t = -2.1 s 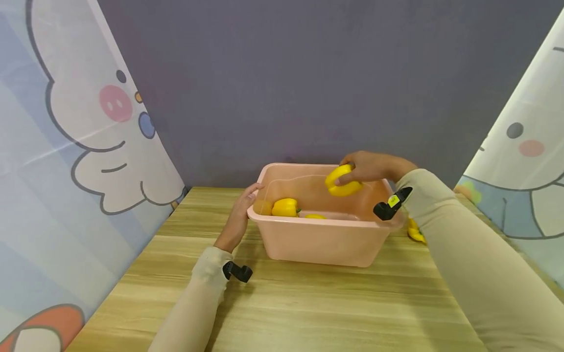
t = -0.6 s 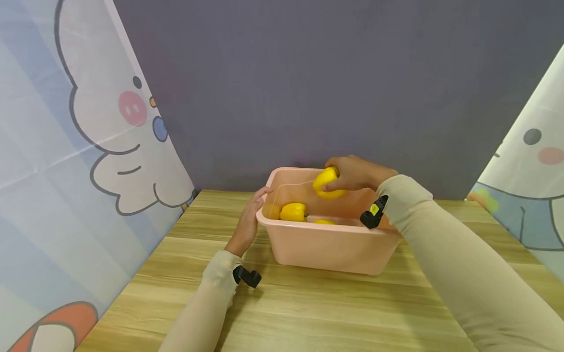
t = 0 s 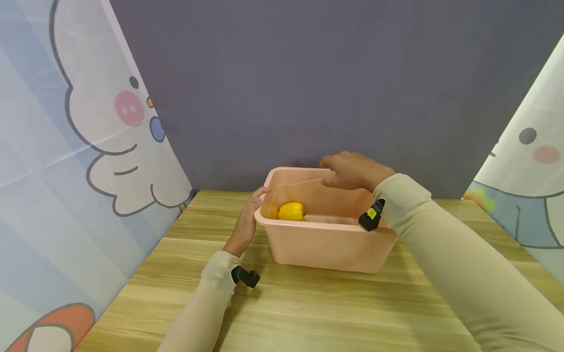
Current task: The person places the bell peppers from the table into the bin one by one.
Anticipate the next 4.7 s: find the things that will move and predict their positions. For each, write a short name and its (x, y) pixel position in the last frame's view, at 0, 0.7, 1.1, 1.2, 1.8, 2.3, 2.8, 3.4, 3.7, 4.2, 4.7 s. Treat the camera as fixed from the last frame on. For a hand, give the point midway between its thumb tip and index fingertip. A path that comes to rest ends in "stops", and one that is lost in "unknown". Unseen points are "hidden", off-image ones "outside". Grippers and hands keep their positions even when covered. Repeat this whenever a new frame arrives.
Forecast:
right hand: (322, 176) (329, 180) (337, 179) (339, 179) (359, 183) (376, 189) (390, 195) (410, 195) (420, 197) (433, 199) (435, 204)

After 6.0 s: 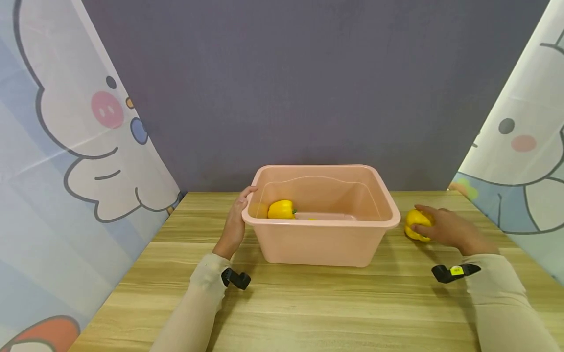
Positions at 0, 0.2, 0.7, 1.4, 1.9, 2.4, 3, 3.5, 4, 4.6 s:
yellow bell pepper: (420, 225) (419, 225) (419, 225) (419, 226) (418, 224) (417, 222) (416, 219) (416, 215) (414, 213) (411, 207)
right hand: (419, 220) (419, 220) (422, 219) (424, 218) (424, 217) (423, 215) (422, 210) (420, 207) (417, 205) (413, 198)

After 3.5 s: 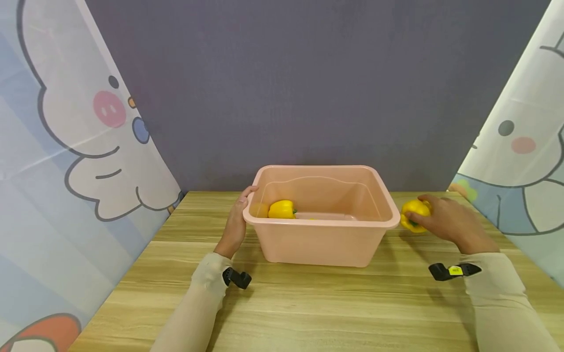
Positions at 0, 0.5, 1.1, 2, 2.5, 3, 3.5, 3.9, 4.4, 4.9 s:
yellow bell pepper: (416, 216) (414, 213) (411, 208) (412, 198) (414, 193) (415, 187) (409, 187) (409, 188) (405, 188) (394, 190)
right hand: (420, 207) (416, 206) (413, 199) (415, 190) (419, 185) (423, 177) (419, 178) (417, 177) (413, 177) (400, 179)

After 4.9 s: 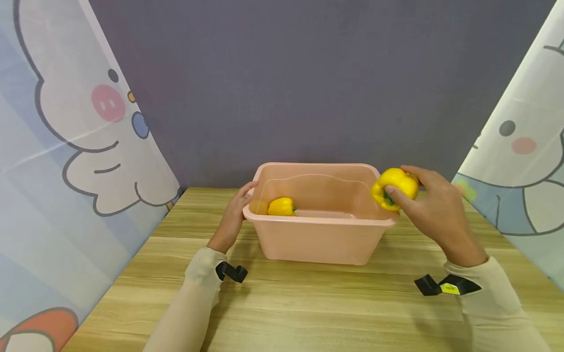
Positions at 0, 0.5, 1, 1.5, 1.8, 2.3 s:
yellow bell pepper: (395, 189) (381, 192) (377, 186) (372, 188) (368, 190) hidden
right hand: (400, 178) (385, 182) (381, 177) (370, 178) (365, 182) unknown

